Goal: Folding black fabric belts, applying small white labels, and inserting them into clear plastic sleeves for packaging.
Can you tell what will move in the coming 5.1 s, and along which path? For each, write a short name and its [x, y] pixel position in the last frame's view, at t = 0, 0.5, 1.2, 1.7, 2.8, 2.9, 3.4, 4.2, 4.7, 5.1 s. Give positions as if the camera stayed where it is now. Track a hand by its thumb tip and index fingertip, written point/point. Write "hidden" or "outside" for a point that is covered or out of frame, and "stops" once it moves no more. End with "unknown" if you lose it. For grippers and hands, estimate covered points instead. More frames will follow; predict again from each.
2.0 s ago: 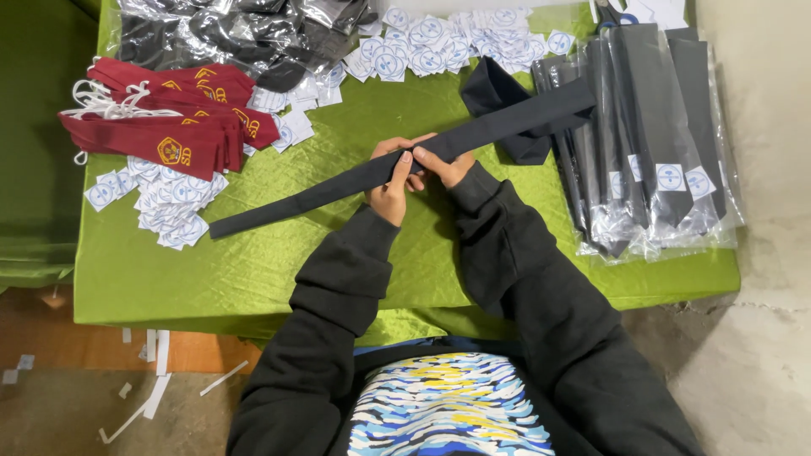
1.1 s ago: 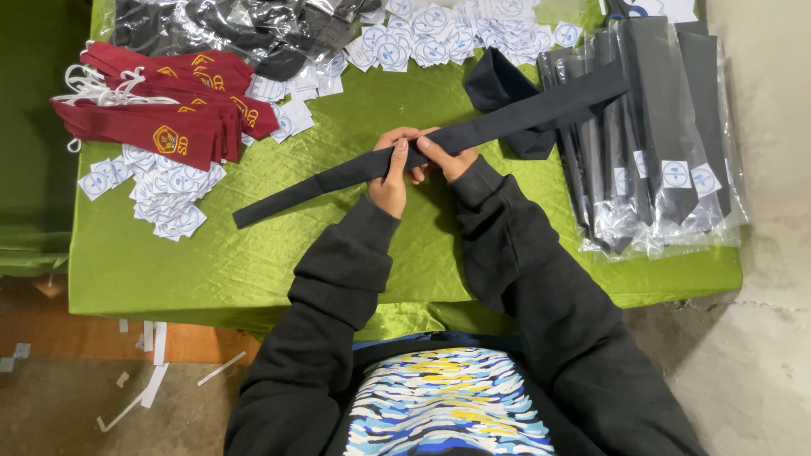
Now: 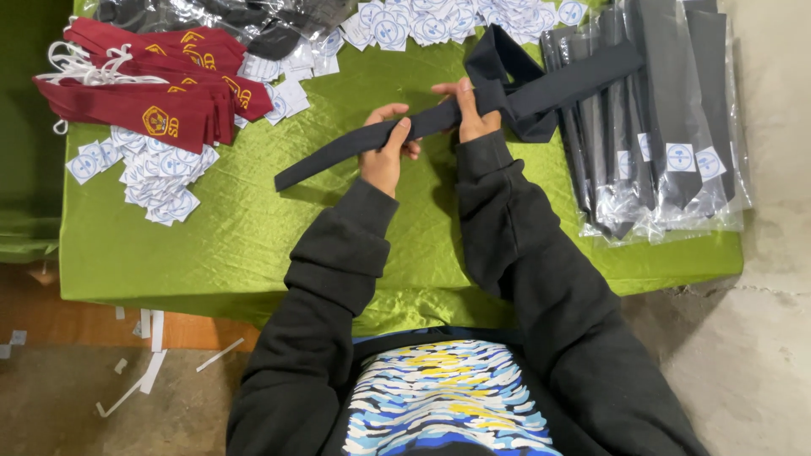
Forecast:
black fabric necktie: [507, 101] [467, 117] [447, 124] [527, 106] [327, 86] [317, 62] [353, 182] [363, 183] [366, 170] [360, 173]
left hand: [408, 120]/[406, 111] [242, 158]/[248, 152] [20, 179]/[41, 176] [327, 137]/[317, 106] outside outside [167, 228]/[163, 225] [168, 257]/[174, 274] [171, 260]/[173, 255] [174, 256]/[158, 259]
right hand: [463, 85]/[436, 89] [543, 79]/[516, 77] [805, 45]/[755, 22] outside [500, 223]/[508, 234] [558, 170]/[537, 148] [562, 156]/[540, 110] [626, 145]/[595, 99] [603, 85]/[597, 81] [577, 89]/[585, 93]

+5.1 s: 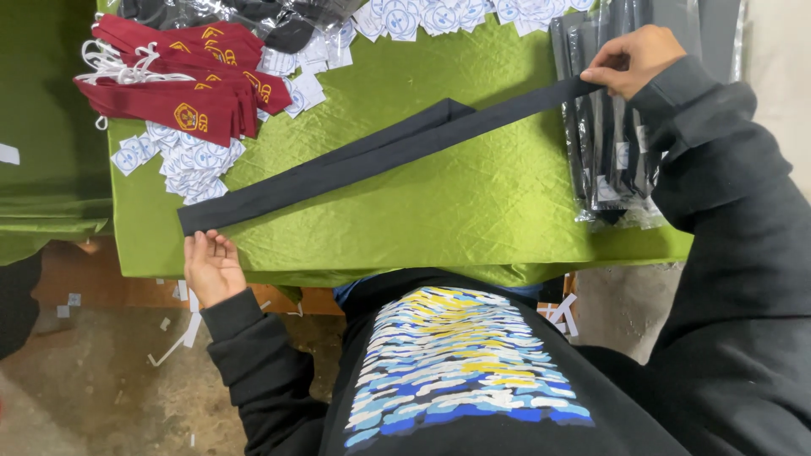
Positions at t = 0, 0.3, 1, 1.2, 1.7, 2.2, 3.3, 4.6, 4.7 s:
black fabric necktie: [367, 157] [361, 159] [365, 166] [369, 171] [366, 172] [366, 171] [358, 169] stops
left hand: [202, 235]/[187, 236] [202, 235]/[197, 244] [227, 219]/[227, 214] [202, 238]/[204, 232] [194, 239]/[186, 228] [177, 267]/[165, 237] [276, 202]/[258, 187] [395, 189]/[384, 153] [395, 189]/[385, 153]
right hand: [581, 72]/[589, 75] [552, 76]/[557, 54] [470, 144]/[476, 147] [503, 133]/[513, 142] [526, 121]/[529, 107] [575, 90]/[579, 89] [525, 96]/[534, 76] [474, 115]/[488, 75] [497, 98]/[515, 62]

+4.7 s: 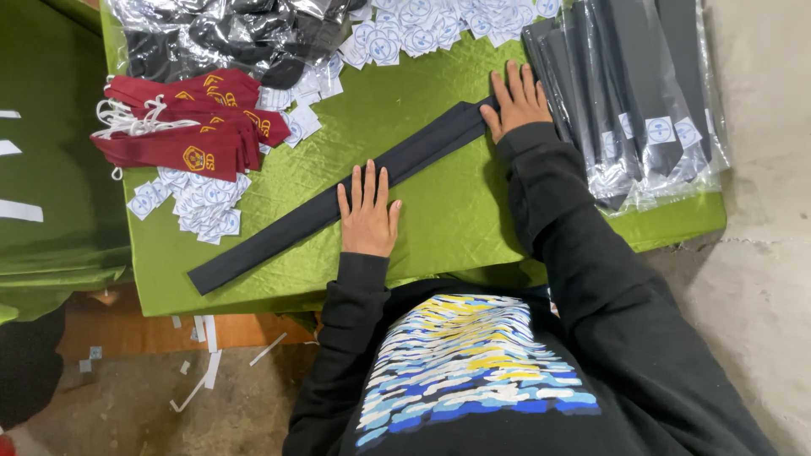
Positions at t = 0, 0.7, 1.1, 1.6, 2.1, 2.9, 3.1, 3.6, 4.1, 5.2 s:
black fabric necktie: [355, 187] [350, 193] [355, 192] [353, 190] [347, 193] [346, 196] [347, 196] [327, 184] [337, 194] [343, 191]
left hand: [397, 201]/[384, 167] [397, 200]/[383, 168] [398, 199]/[385, 167] [388, 202]/[378, 172] [270, 248]/[248, 234] [207, 280]/[179, 269] [204, 278]/[182, 269] [173, 296]/[170, 288] [210, 278]/[217, 252] [355, 201]/[350, 197]
right hand: [482, 105]/[495, 70] [492, 95]/[513, 87] [505, 65]/[526, 32] [490, 113]/[466, 76] [517, 120]/[494, 93] [512, 90]/[502, 70] [464, 120]/[457, 96] [481, 79]/[480, 83] [492, 128]/[472, 114] [473, 117]/[472, 113]

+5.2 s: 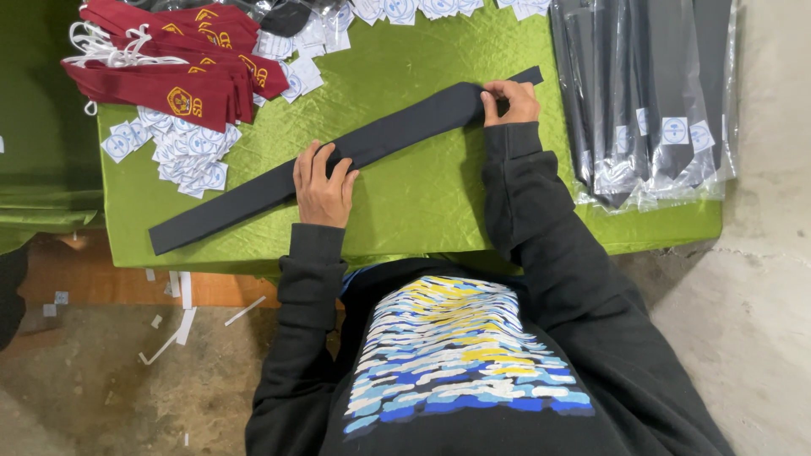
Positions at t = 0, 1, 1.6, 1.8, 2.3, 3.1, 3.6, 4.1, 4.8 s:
left hand: [352, 168]/[348, 163] [348, 164]/[346, 161] [341, 161]/[348, 157] [340, 159]/[346, 163] [344, 161]/[345, 166] [416, 186]/[391, 139] [418, 188]/[404, 144] [417, 190]/[403, 146] [345, 203]/[318, 168]
right hand: [486, 92]/[486, 88] [486, 95]/[484, 91] [485, 97]/[483, 95] [489, 95]/[488, 92] [491, 96]/[486, 93] [427, 143]/[407, 124] [450, 125]/[471, 85] [491, 108]/[497, 81] [462, 140]/[475, 102]

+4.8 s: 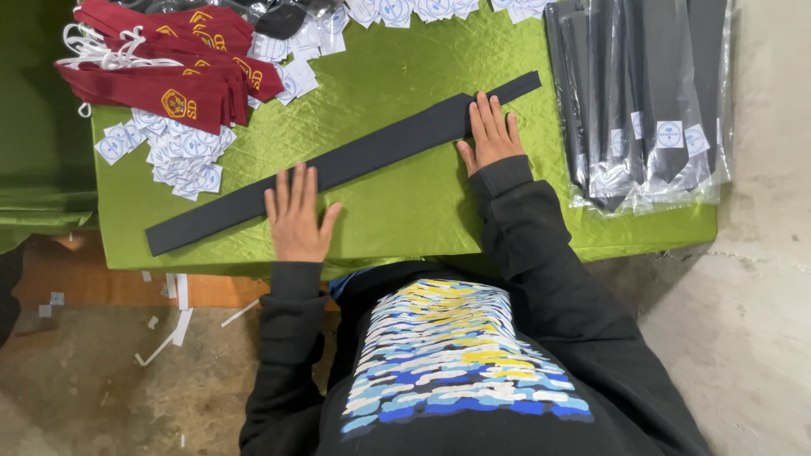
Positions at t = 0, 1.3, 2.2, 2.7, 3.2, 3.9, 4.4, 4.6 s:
left hand: [341, 204]/[313, 169] [154, 246]/[162, 234] [386, 178]/[373, 143] [385, 179]/[373, 143] [201, 224]/[175, 213] [165, 234]/[134, 221] [446, 178]/[445, 138] [460, 173]/[451, 135]
right hand: [458, 141]/[471, 104] [509, 101]/[503, 100] [481, 110]/[501, 77] [419, 152]/[419, 113] [457, 123]/[467, 89] [490, 106]/[502, 81] [512, 96]/[522, 72] [518, 89]/[530, 60]

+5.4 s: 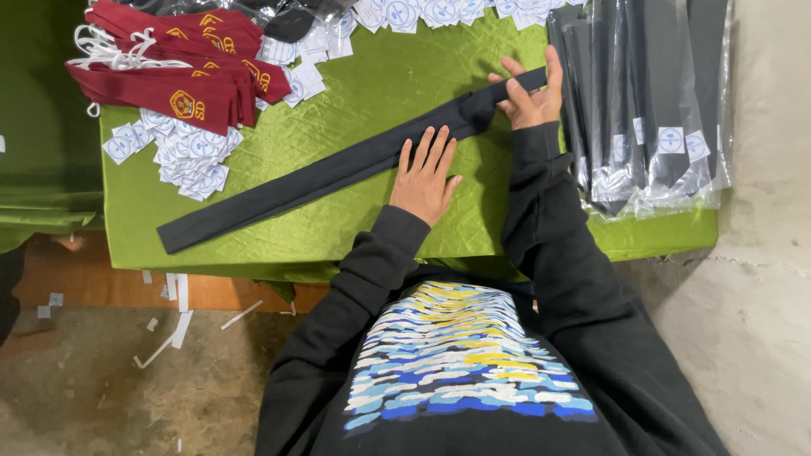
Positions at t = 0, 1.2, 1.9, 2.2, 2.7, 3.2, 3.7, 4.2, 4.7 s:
black fabric necktie: [342, 167] [333, 174] [337, 171] [336, 172] [336, 176] [337, 174] [334, 174] [337, 173] [393, 146]
left hand: [460, 176]/[453, 139] [455, 179]/[456, 151] [424, 149]/[419, 130] [435, 173]/[432, 137] [439, 179]/[432, 136] [273, 224]/[233, 197] [181, 229]/[145, 232] [182, 215]/[176, 225] [333, 192]/[321, 161]
right hand: [511, 82]/[551, 47] [459, 129]/[455, 104] [486, 107]/[482, 102] [416, 161]/[408, 136] [423, 161]/[429, 122] [423, 164]/[432, 121] [424, 161]/[430, 118] [380, 190]/[375, 148] [410, 133]/[409, 120]

